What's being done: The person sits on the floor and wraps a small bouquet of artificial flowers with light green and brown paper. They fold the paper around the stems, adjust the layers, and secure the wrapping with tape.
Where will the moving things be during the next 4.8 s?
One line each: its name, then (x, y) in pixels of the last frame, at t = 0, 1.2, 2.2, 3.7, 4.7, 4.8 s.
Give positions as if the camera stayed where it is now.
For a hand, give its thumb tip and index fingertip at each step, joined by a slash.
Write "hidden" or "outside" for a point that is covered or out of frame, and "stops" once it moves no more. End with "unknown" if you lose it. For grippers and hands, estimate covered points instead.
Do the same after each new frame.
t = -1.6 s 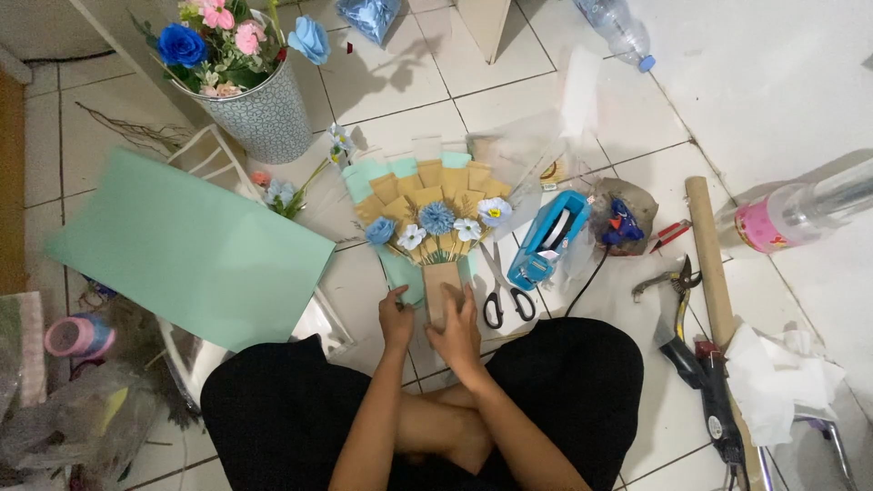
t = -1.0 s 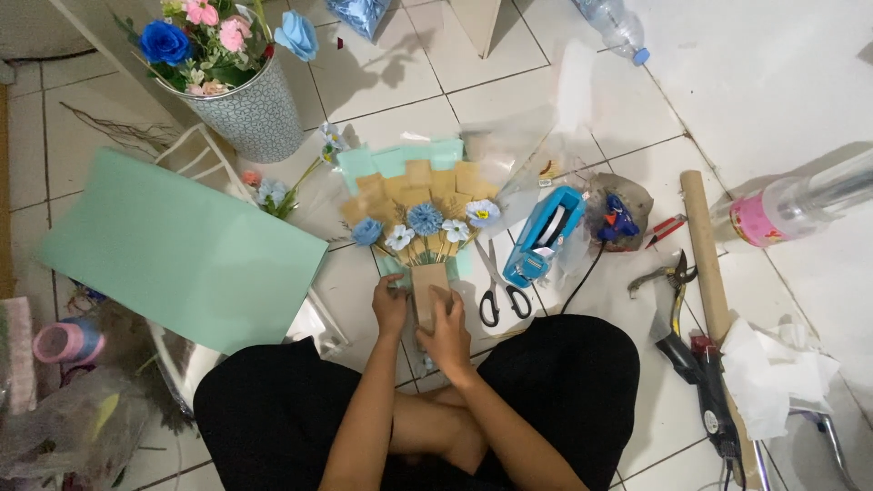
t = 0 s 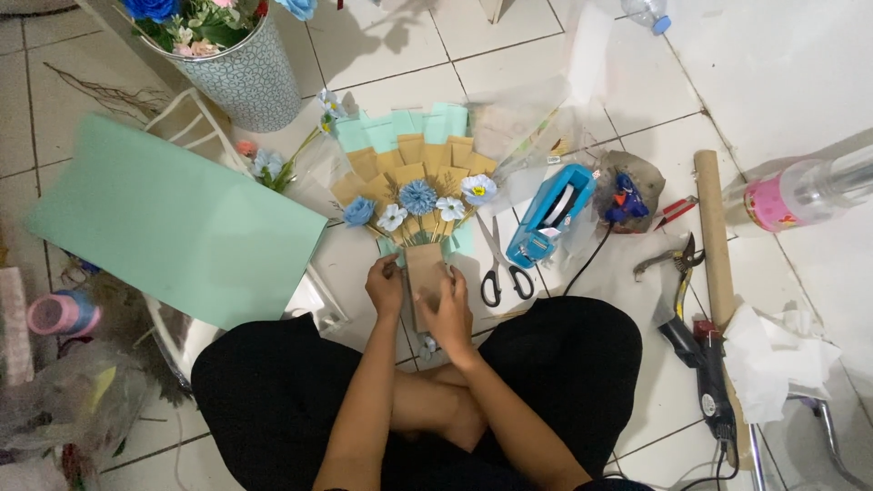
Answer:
left hand: (394, 268)/(395, 255) (395, 268)/(398, 258) (395, 267)/(395, 258) (394, 270)/(394, 259) (410, 258)/(397, 256) (410, 259)/(396, 257)
right hand: (416, 296)/(437, 269) (410, 292)/(431, 249) (409, 293)/(429, 252) (440, 267)/(449, 255) (412, 270)/(431, 254) (410, 270)/(433, 256)

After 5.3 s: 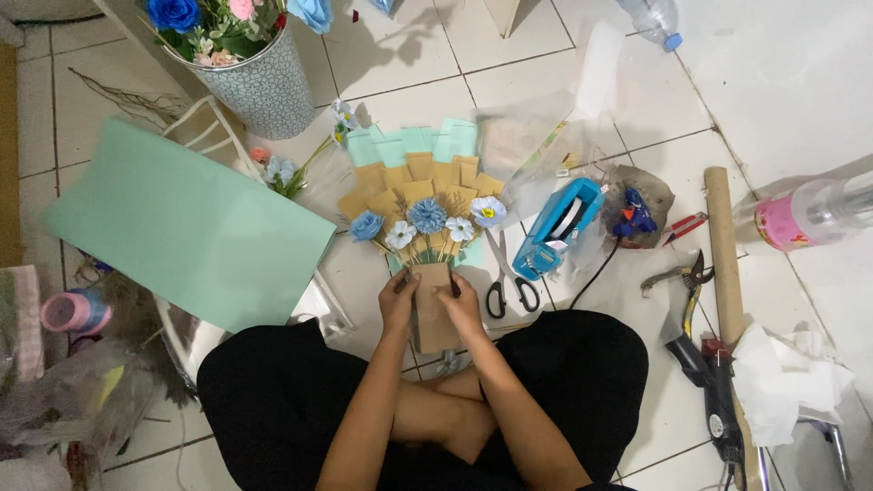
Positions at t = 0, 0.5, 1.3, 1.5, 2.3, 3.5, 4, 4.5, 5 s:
left hand: (421, 271)/(407, 268) (420, 272)/(408, 267) (402, 282)/(402, 271) (402, 282)/(402, 271) (403, 283)/(403, 271) (402, 280)/(388, 272) (403, 276)/(403, 273) stops
right hand: (422, 288)/(445, 272) (415, 312)/(424, 268) stops

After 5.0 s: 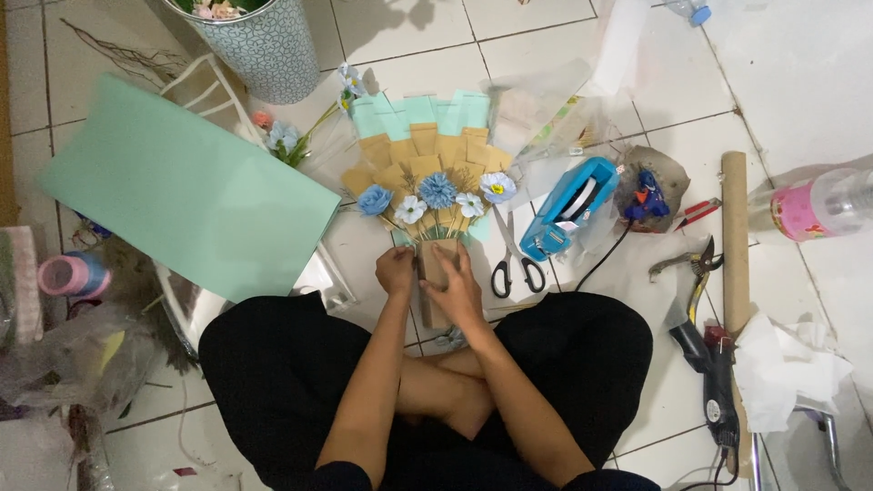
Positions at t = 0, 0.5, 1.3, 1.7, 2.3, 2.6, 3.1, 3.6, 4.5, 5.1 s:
left hand: (410, 251)/(407, 250) (411, 252)/(411, 253) (411, 252)/(405, 251) (410, 251)/(405, 252) (408, 252)/(406, 250) (410, 251)/(405, 250) (411, 252)/(412, 250) (412, 248)/(414, 245) (435, 249)/(414, 246) (439, 251)/(416, 246)
right hand: (421, 285)/(435, 244) (419, 286)/(433, 247) (419, 284)/(431, 245) (419, 286)/(433, 246) (419, 286)/(431, 247) (418, 286)/(432, 246) (418, 286)/(431, 245) (417, 284)/(432, 244) (484, 259)/(502, 236) (563, 227)/(587, 227)

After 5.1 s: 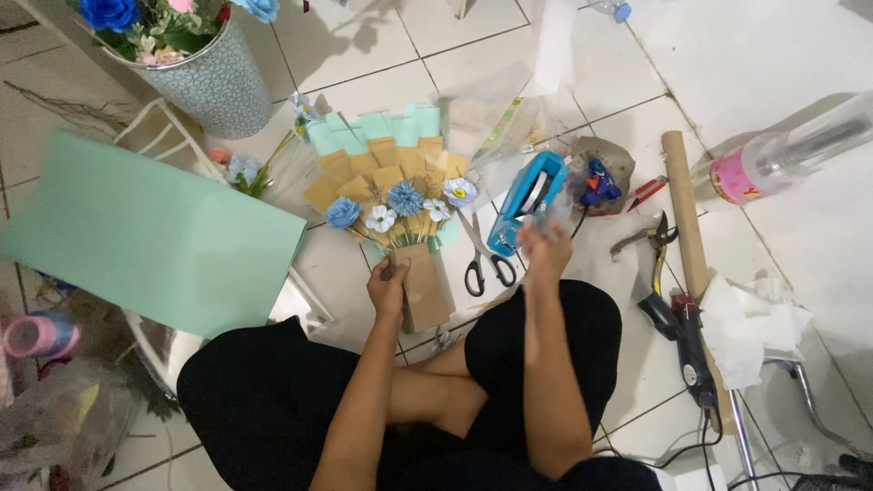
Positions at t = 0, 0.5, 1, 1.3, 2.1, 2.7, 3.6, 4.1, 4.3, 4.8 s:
strip of clear tape: hidden hidden hidden (513, 246) (427, 249) (344, 251) (362, 250) (378, 244) (379, 249) (361, 251)
right hand: (524, 221)/(547, 217) (503, 255)/(517, 245) (508, 243)/(512, 241) (509, 241)/(511, 245) (441, 264)/(419, 231) (330, 268)/(364, 259) (400, 248)/(345, 264) (416, 238)/(367, 250) (418, 247)/(368, 249) (388, 251)/(343, 251)

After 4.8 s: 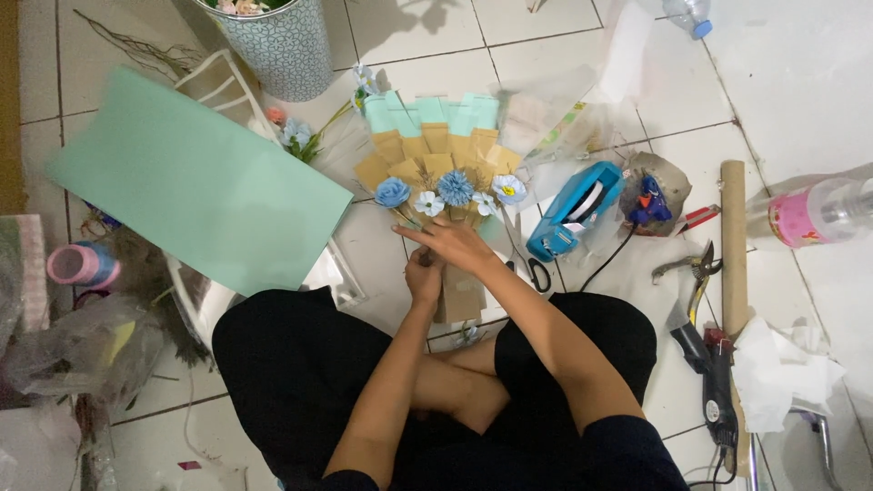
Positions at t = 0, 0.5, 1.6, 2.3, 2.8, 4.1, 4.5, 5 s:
right hand: (436, 234)/(394, 226) (424, 240)/(393, 236) (459, 259)/(455, 251) (410, 243)/(415, 248) (401, 246)/(405, 248) (390, 269)/(384, 259) (412, 233)/(408, 228) (441, 289)/(440, 253)

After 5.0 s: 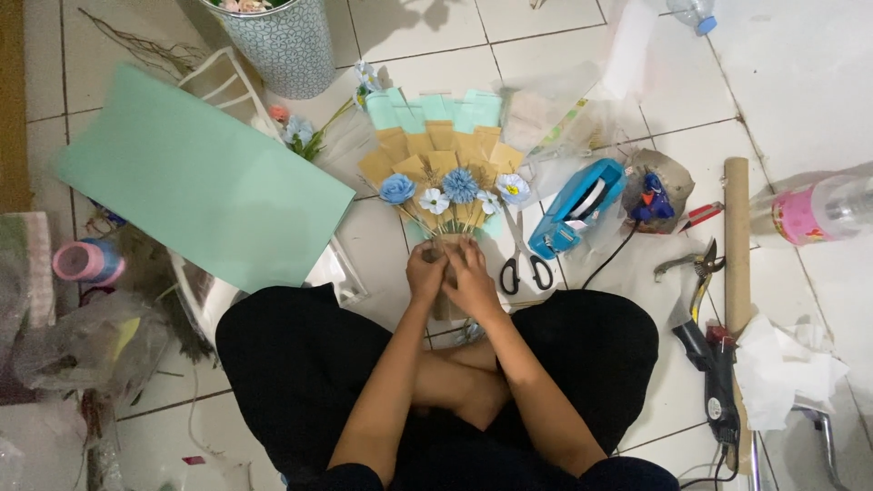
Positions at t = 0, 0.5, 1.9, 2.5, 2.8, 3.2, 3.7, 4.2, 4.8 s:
paper-wrapped bouquet of blue artificial flowers: (453, 188) (455, 186) (461, 182) (461, 178) (457, 175) (461, 172) (460, 163) stops
left hand: (449, 253)/(433, 243) (426, 240)/(427, 243) (437, 237)/(434, 238) (445, 240)/(444, 236) (446, 240)/(442, 233) (452, 235)/(442, 229) (453, 232)/(439, 222) (446, 227)/(428, 218) (451, 235)/(451, 227)
right hand: (444, 284)/(443, 248) (440, 286)/(444, 243) (438, 289)/(445, 243) (442, 291)/(452, 239) (444, 291)/(455, 237) (447, 276)/(462, 239) (453, 274)/(469, 238) (452, 274)/(468, 239) (452, 271)/(476, 236)

